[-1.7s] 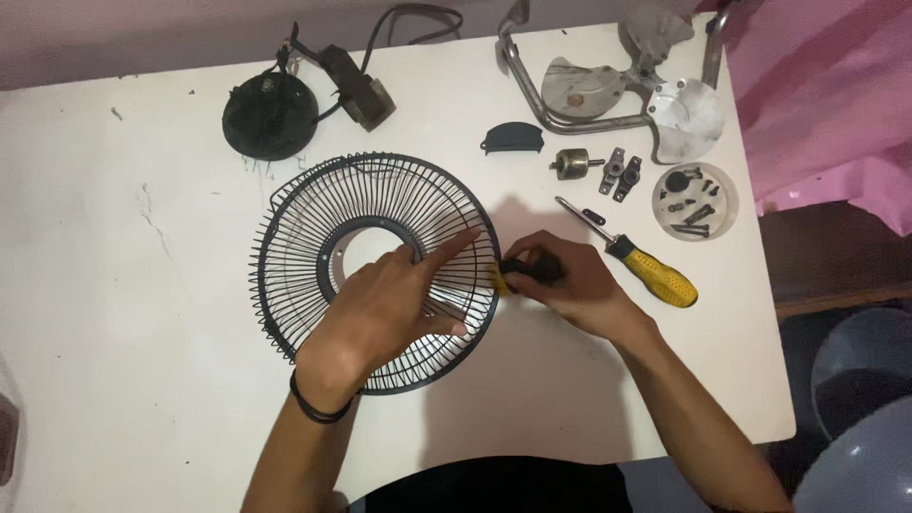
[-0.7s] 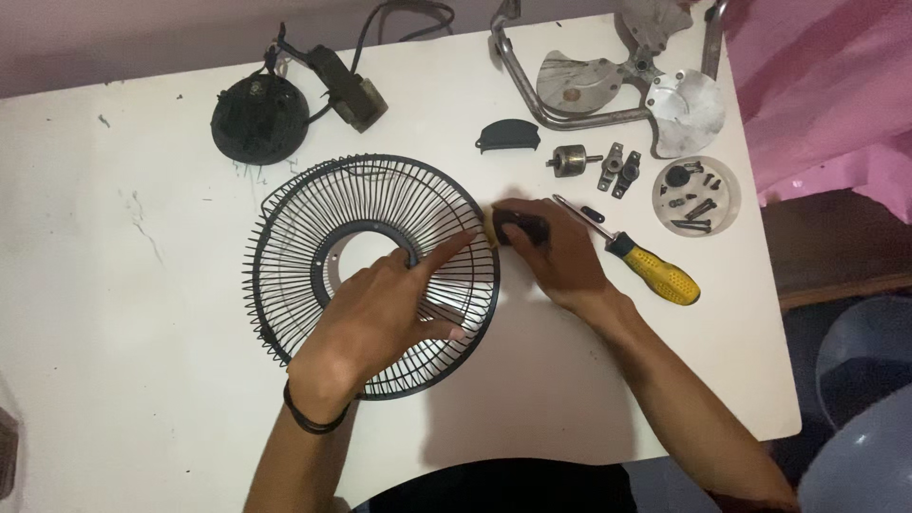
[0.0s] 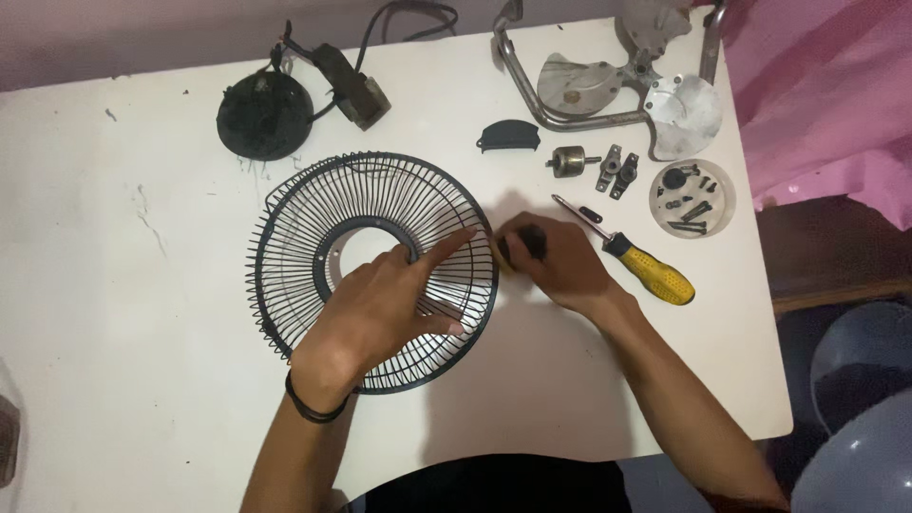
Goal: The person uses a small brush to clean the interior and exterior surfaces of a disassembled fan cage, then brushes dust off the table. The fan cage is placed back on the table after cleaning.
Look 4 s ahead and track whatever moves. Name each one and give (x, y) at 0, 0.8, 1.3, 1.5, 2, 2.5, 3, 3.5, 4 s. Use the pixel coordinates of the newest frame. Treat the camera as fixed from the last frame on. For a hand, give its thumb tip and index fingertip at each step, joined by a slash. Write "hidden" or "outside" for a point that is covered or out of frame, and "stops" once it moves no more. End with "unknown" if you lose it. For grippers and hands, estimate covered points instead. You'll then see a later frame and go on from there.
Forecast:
small black brush with yellow bristles: (517, 245) (517, 245) (512, 269) (516, 269) (511, 275) (511, 268) (510, 300) (507, 275) (507, 291)
right hand: (510, 244)/(505, 239) (510, 245)/(509, 225) (510, 279)/(507, 262) (508, 268)/(506, 251) (502, 270)/(503, 256) (506, 272)/(506, 256) (505, 311)/(497, 294) (502, 281)/(499, 267) (504, 298)/(495, 277)

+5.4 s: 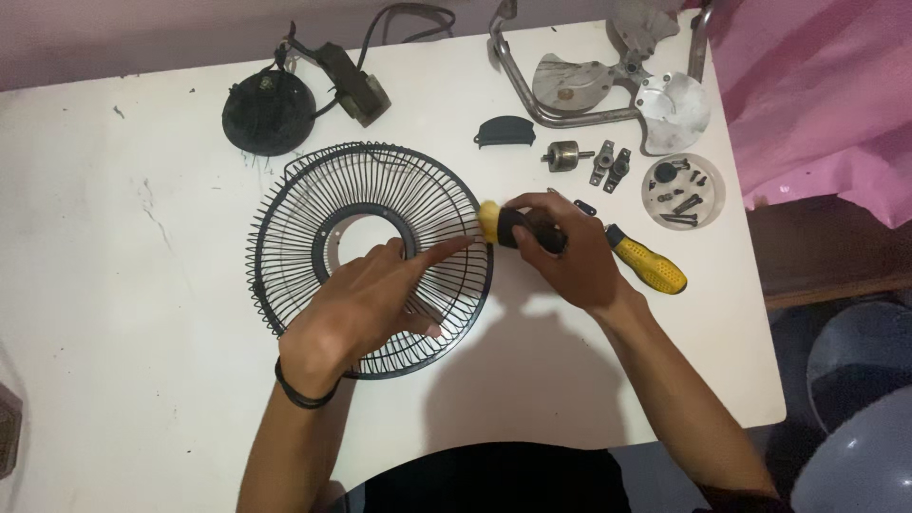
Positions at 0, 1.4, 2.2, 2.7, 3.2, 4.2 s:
small black brush with yellow bristles: (519, 228) (501, 298) (515, 234) (504, 260) (519, 240) (512, 249)
left hand: (433, 340)/(466, 235) (463, 309)/(453, 211) (461, 314)/(455, 207) (452, 317)/(459, 219) (449, 250)/(462, 200) (455, 265)/(460, 232)
right hand: (517, 232)/(517, 204) (502, 314)/(492, 289) (514, 243)/(518, 213) (503, 265)/(493, 242) (508, 250)/(508, 217) (500, 261)/(505, 233)

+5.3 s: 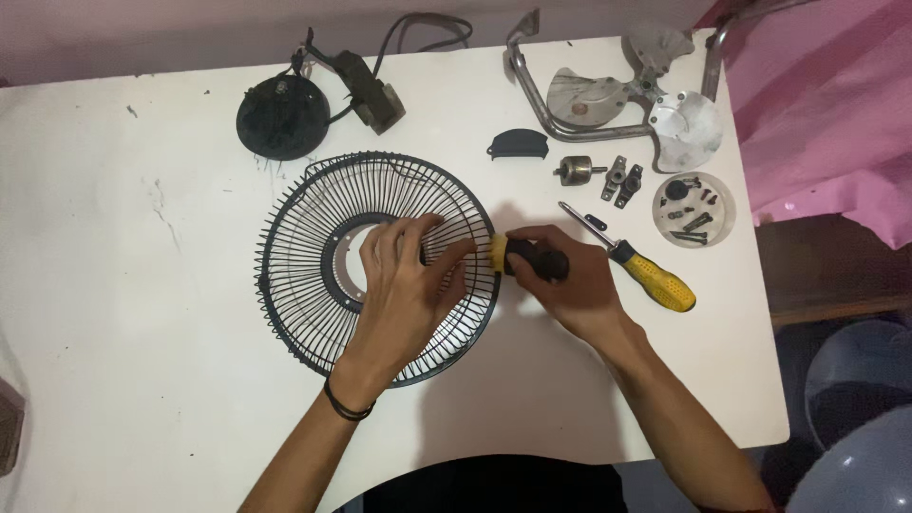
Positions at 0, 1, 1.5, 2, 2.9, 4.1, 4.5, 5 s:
small black brush with yellow bristles: (526, 258) (524, 250) (519, 256) (515, 260) (521, 287) (475, 348) (495, 317) (513, 258)
left hand: (465, 278)/(473, 245) (462, 271)/(425, 216) (487, 312)/(458, 229) (473, 325)/(456, 239) (472, 317)/(450, 237) (448, 288)/(443, 235) (453, 286)/(446, 233) (463, 302)/(454, 245)
right hand: (513, 261)/(514, 230) (514, 264)/(516, 233) (509, 268)/(507, 239) (506, 270)/(501, 245) (511, 298)/(504, 275) (478, 378)/(454, 343) (489, 343)/(472, 306) (505, 272)/(508, 239)

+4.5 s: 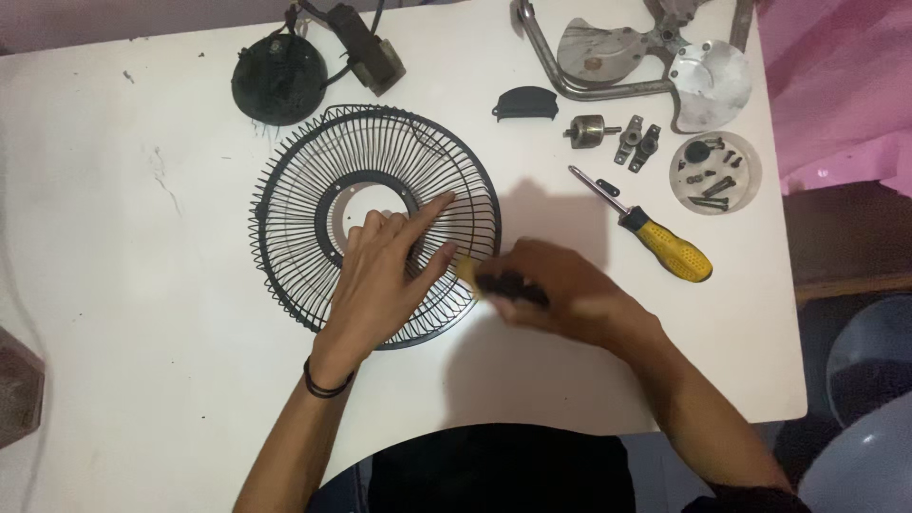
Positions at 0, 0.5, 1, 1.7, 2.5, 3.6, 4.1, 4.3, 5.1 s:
small black brush with yellow bristles: (499, 282) (518, 222) (530, 213) (520, 235) (525, 224) (529, 229) (536, 205) (524, 215) (522, 213)
left hand: (455, 250)/(447, 195) (465, 266)/(457, 208) (460, 273)/(458, 213) (456, 281)/(456, 221) (457, 282)/(454, 223) (457, 279)/(457, 217) (458, 285)/(456, 226) stops
right hand: (492, 309)/(475, 270) (510, 236)/(514, 202) (516, 219)/(521, 191) (511, 253)/(509, 224) (512, 236)/(516, 201) (518, 242)/(516, 209) (522, 209)/(528, 180) (517, 227)/(521, 195) (510, 222)/(516, 192)

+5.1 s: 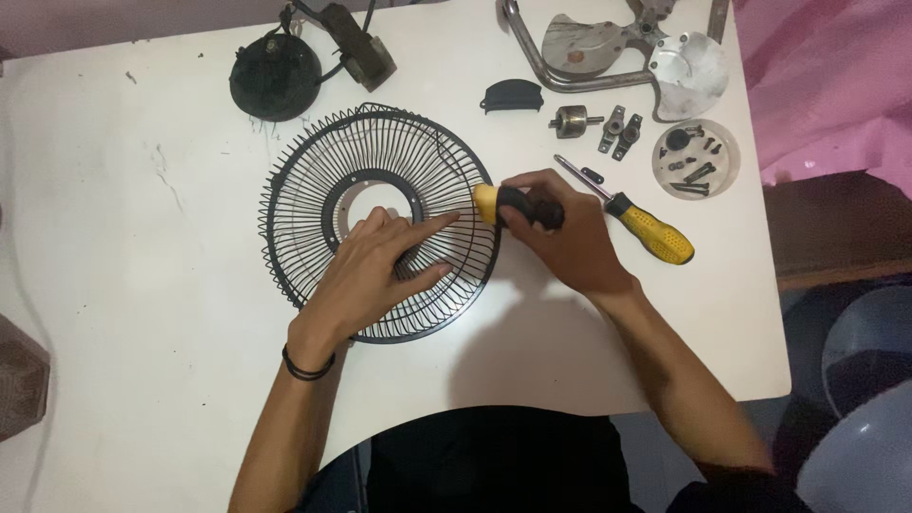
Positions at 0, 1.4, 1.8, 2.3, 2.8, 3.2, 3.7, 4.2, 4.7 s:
round black wire fan cage: (382, 225) (401, 243) (401, 250) (401, 249) (407, 254) (406, 253) (407, 251) (399, 250) (398, 247)
small black brush with yellow bristles: (516, 207) (515, 240) (498, 174) (472, 121) (497, 132) (494, 135) (514, 148) (511, 157) (523, 171)
left hand: (451, 276)/(449, 220) (439, 279)/(444, 243) (452, 233)/(413, 158) (451, 238)/(416, 156) (451, 248)/(426, 167) (453, 249)/(444, 186) (455, 252)/(448, 188) (457, 260)/(453, 200) (457, 261)/(458, 202)
right hand: (505, 215)/(510, 186) (515, 261)/(493, 226) (504, 196)/(486, 159) (464, 137)/(456, 107) (481, 132)/(484, 124) (477, 135)/(476, 131) (500, 143)/(497, 137) (498, 158)/(498, 148) (515, 175)/(514, 160)

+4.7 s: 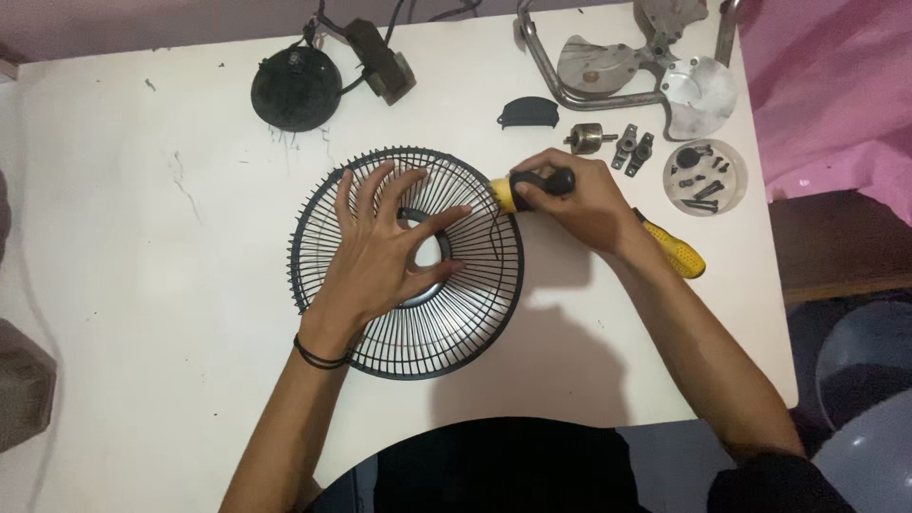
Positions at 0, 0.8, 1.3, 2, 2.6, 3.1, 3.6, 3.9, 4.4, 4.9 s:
small black brush with yellow bristles: (529, 188) (541, 210) (544, 230) (547, 243) (546, 255) (544, 264) (540, 283) stops
left hand: (464, 276)/(465, 218) (461, 277)/(471, 228) stops
right hand: (521, 192)/(519, 178) (533, 207)/(525, 194) (529, 231)/(531, 213) (537, 246)/(539, 229) (535, 257)/(538, 240) (534, 272)/(539, 260) (531, 286)/(538, 264) (529, 280)/(536, 264) (534, 286)/(543, 271) (529, 279)/(535, 263)

